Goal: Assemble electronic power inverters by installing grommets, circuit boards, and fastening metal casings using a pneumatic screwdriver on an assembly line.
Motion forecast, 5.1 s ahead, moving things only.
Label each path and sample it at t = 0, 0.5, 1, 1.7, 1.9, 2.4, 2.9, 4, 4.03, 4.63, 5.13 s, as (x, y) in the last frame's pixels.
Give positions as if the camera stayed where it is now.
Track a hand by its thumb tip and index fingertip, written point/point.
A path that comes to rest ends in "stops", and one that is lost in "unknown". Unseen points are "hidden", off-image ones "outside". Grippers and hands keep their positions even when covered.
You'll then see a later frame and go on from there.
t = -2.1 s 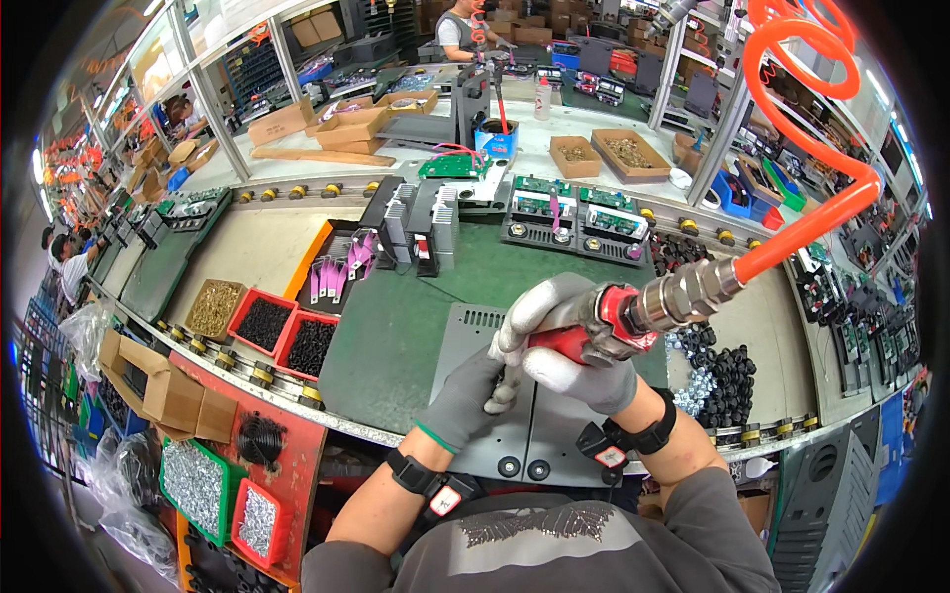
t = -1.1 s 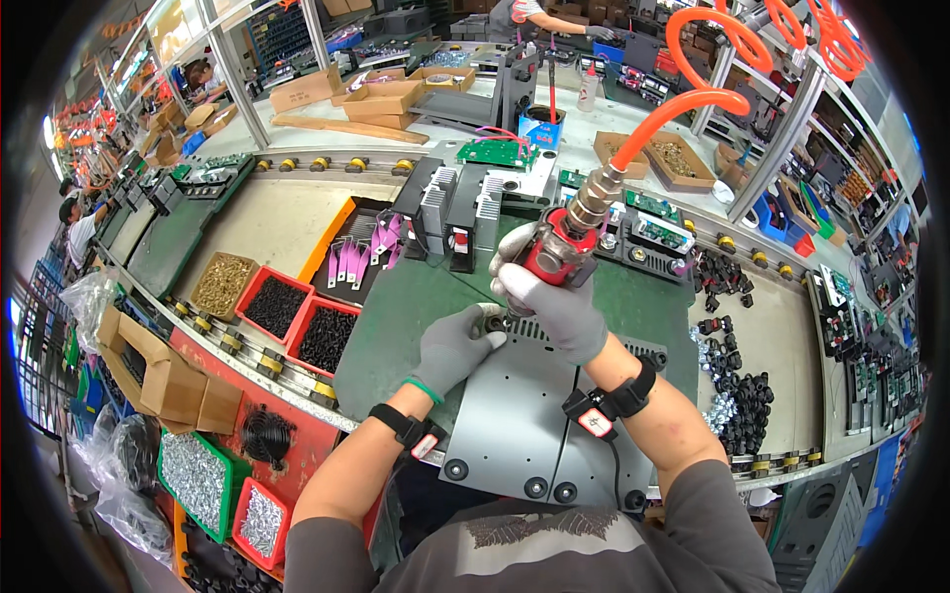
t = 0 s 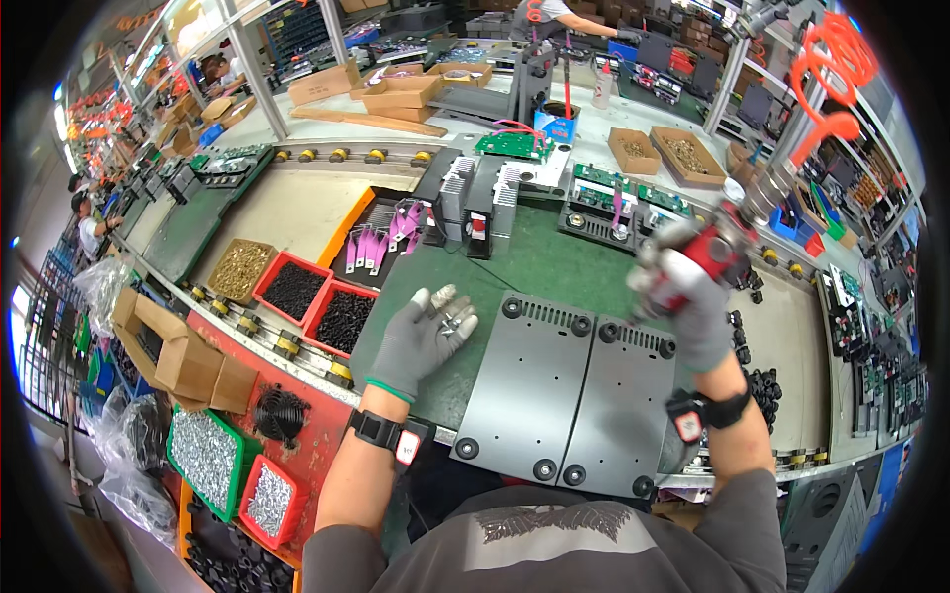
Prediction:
red pneumatic screwdriver: (705, 259) (730, 377) (693, 380) (713, 372) (729, 366) (716, 385) stops
gray metal inverter casing: (525, 388) (525, 388) (525, 388) (525, 388) (525, 388) (525, 388) (505, 388) (535, 304) (534, 305) (543, 305) (543, 305)
gray metal inverter casing: (617, 409) (617, 409) (617, 409) (617, 409) (617, 409) (617, 409) (627, 415) (633, 333) (635, 332) (630, 341) (630, 341)
left hand: (426, 293)/(454, 291) (431, 316)/(438, 296) (406, 308)/(409, 289) (145, 440)/(155, 426) (175, 427)/(189, 420) (484, 475)/(499, 483) (461, 461)/(471, 456) (515, 376)/(525, 366) (511, 378)/(520, 369) (534, 399)/(534, 385) (677, 477)/(674, 467)
right hand: (670, 266)/(667, 243) (724, 362)/(717, 370) (685, 368)/(685, 370) (707, 346)/(706, 351) (722, 349)/(721, 331) (711, 408)/(723, 397) (623, 510)/(586, 489) (601, 407)/(591, 391) (600, 402)/(589, 385) (714, 430)/(712, 421) (725, 330)/(722, 305)

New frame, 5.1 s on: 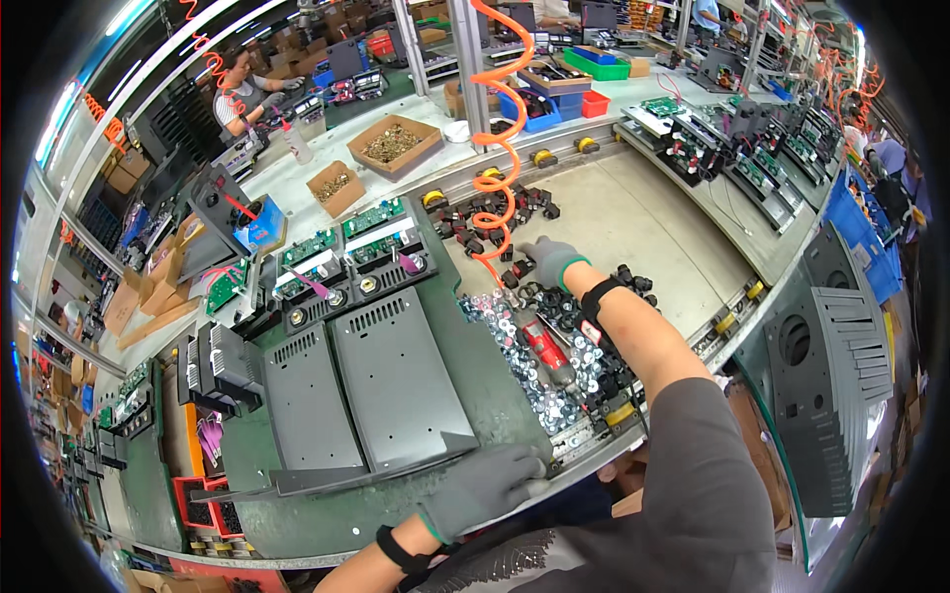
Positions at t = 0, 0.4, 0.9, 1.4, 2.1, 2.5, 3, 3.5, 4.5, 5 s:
gray metal inverter casing: (309, 423) (309, 423) (309, 423) (309, 423) (309, 423) (309, 423) (285, 436) (289, 439) hidden hidden
black cable gland: hidden (534, 300) (530, 457) (406, 522) (299, 546) (242, 524) (203, 507) hidden hidden hidden
left hand: (546, 487)/(538, 476) (531, 355)/(559, 355) (554, 420)/(568, 416) (409, 510)/(435, 511) (290, 543)/(293, 528) (261, 523)/(235, 507) (231, 489)/(211, 475) (196, 504)/(196, 481) (211, 501)/(200, 490) (195, 510)/(187, 490)
right hand: (540, 271)/(521, 249) (551, 322)/(531, 305) (528, 280)/(532, 278) (532, 280)/(535, 276) (528, 288)/(533, 287) (447, 352)/(438, 335) (192, 434)/(196, 436) (224, 446)/(216, 442) (209, 438)/(218, 423) (204, 449)/(217, 445)

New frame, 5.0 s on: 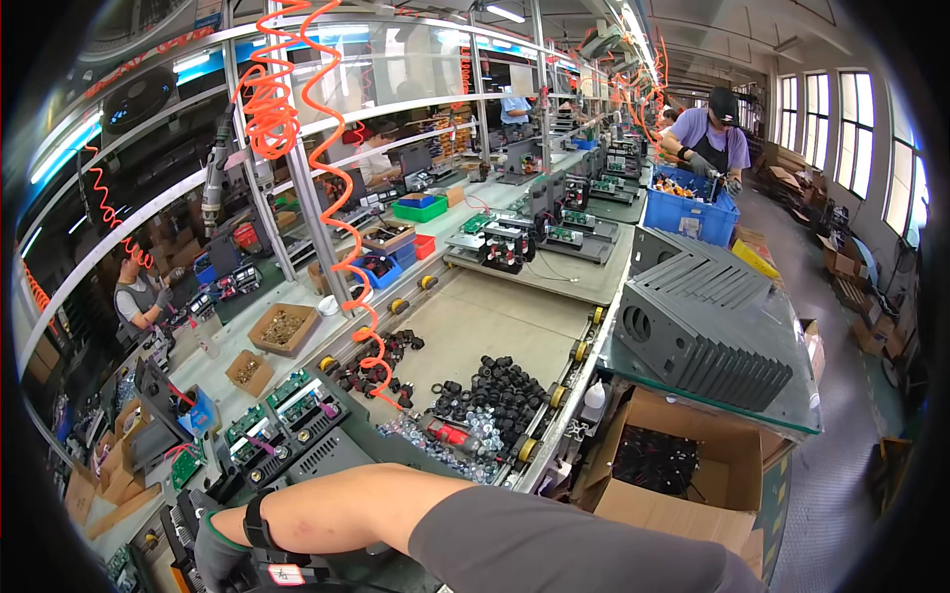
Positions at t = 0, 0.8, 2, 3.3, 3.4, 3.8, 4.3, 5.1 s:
gray metal inverter casing: (330, 457) (330, 457) (330, 457) (358, 501) (358, 499) (344, 505) (354, 513) (355, 512)
black cable gland: hidden hidden hidden (335, 562) (334, 560) (319, 546) stops

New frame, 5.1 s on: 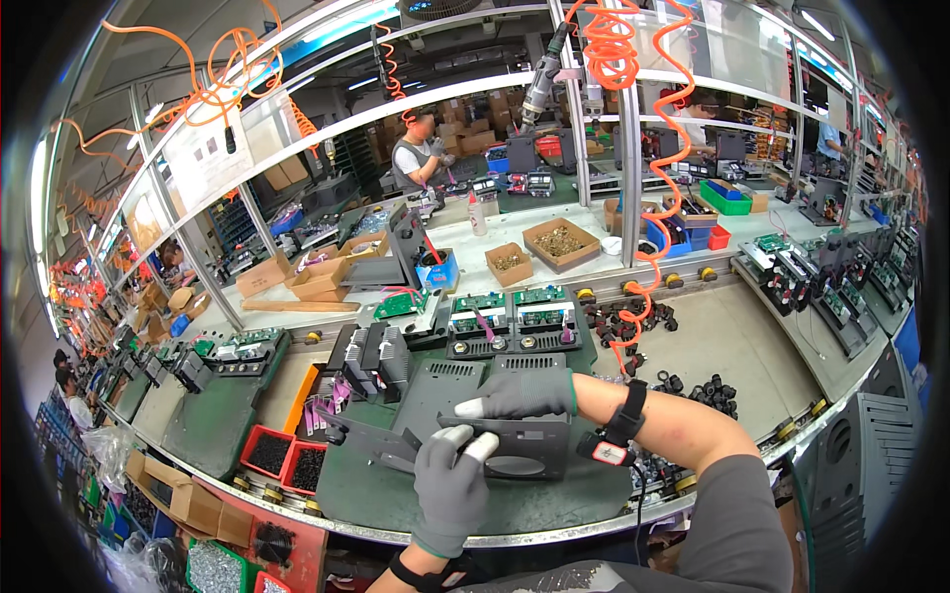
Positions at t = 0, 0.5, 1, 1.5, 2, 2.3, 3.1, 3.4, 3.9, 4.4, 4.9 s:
gray metal inverter casing: (522, 430) (523, 429) (521, 431) (523, 430) (523, 431) (523, 432) (532, 411) stops
black cable gland: (468, 440) (469, 445) (463, 443) (464, 441) (464, 439) (470, 441) (489, 446) stops
red rocker switch: hidden hidden hidden hidden hidden hidden hidden (628, 374) (628, 373) (675, 373) (592, 477)
left hand: (484, 456)/(478, 433) (486, 458)/(472, 431) (479, 454)/(472, 432) (474, 460)/(469, 432) (476, 457)/(481, 435) (463, 465)/(482, 442) (460, 480)/(462, 466) (456, 489)/(456, 475) (463, 482)/(458, 480) (458, 513)/(454, 494) (576, 467)/(590, 456)
right hand: (468, 418)/(470, 426) (469, 425)/(464, 422) (472, 417)/(464, 420) (477, 428)/(469, 425) (480, 426)/(468, 423) (502, 421)/(489, 419) (649, 365)/(637, 355) (638, 369)/(631, 363) (634, 380)/(630, 366) (660, 385)/(666, 366) (581, 498)/(593, 460)

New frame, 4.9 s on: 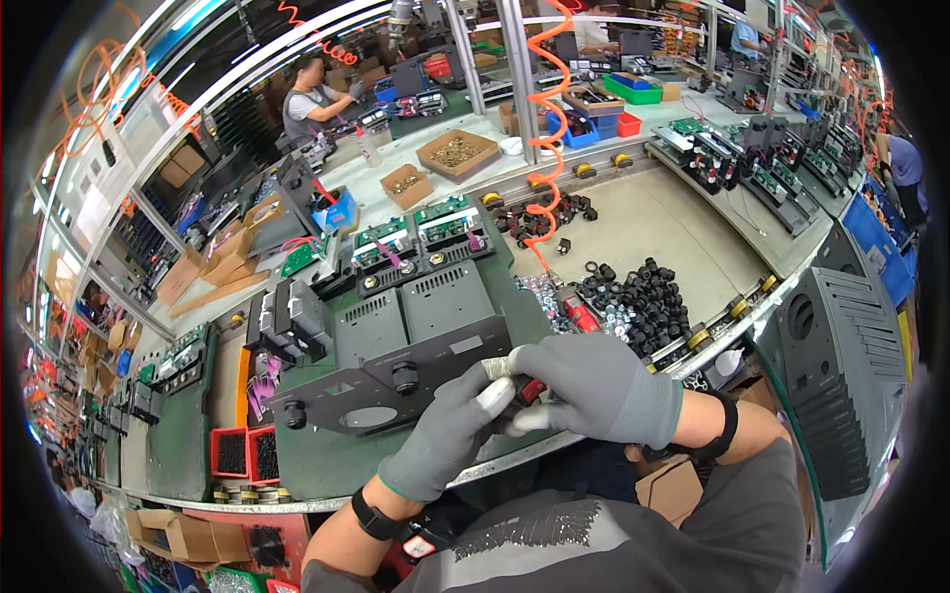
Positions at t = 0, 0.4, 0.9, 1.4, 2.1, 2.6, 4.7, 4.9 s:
gray metal inverter casing: (451, 335) (451, 335) (448, 304) (449, 302) (455, 337) stops
red rocker switch: (530, 390) (524, 367) (487, 340) (490, 336) (485, 341) stops
red rocker switch: hidden (555, 373) hidden hidden (419, 433) (377, 436) hidden hidden
left hand: (505, 383)/(522, 366) (470, 406)/(461, 364) (498, 376)/(474, 320) (491, 353)/(463, 323) (389, 433)/(402, 394) (316, 402)/(300, 366) (531, 428)/(543, 394) (566, 422)/(568, 394)
right hand: (521, 417)/(523, 371) (516, 387)/(523, 352) (501, 340)/(510, 338) (493, 346)/(505, 292) (393, 456)/(353, 408) (372, 460)/(344, 430) (736, 523)/(735, 524) (723, 531)/(724, 526)

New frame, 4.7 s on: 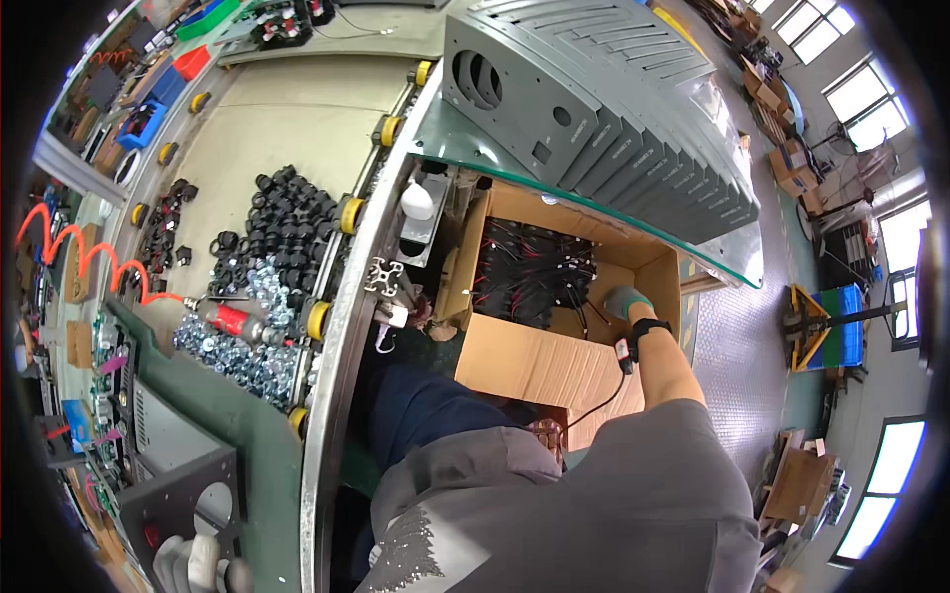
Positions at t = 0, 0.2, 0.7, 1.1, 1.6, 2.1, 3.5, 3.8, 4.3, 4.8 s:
black cooling fan: hidden hidden hidden hidden (577, 311) (601, 308) hidden (173, 528) hidden hidden
black cooling fan: hidden hidden hidden hidden hidden (621, 320) (85, 469) (152, 422) hidden hidden
left hand: (237, 567)/(202, 544) (268, 502)/(242, 473) (307, 472)/(271, 459) (322, 471)/(285, 456) (324, 479)/(288, 460) (343, 475)/(314, 442) unknown
right hand: (607, 301)/(608, 299) (603, 308)/(600, 302) (586, 320)/(587, 315) (577, 309)/(586, 295) (569, 300)/(577, 286) (617, 283)/(612, 291) (64, 451)/(81, 458) (137, 406)/(150, 410) (143, 386)/(157, 383) (247, 356)/(263, 350)

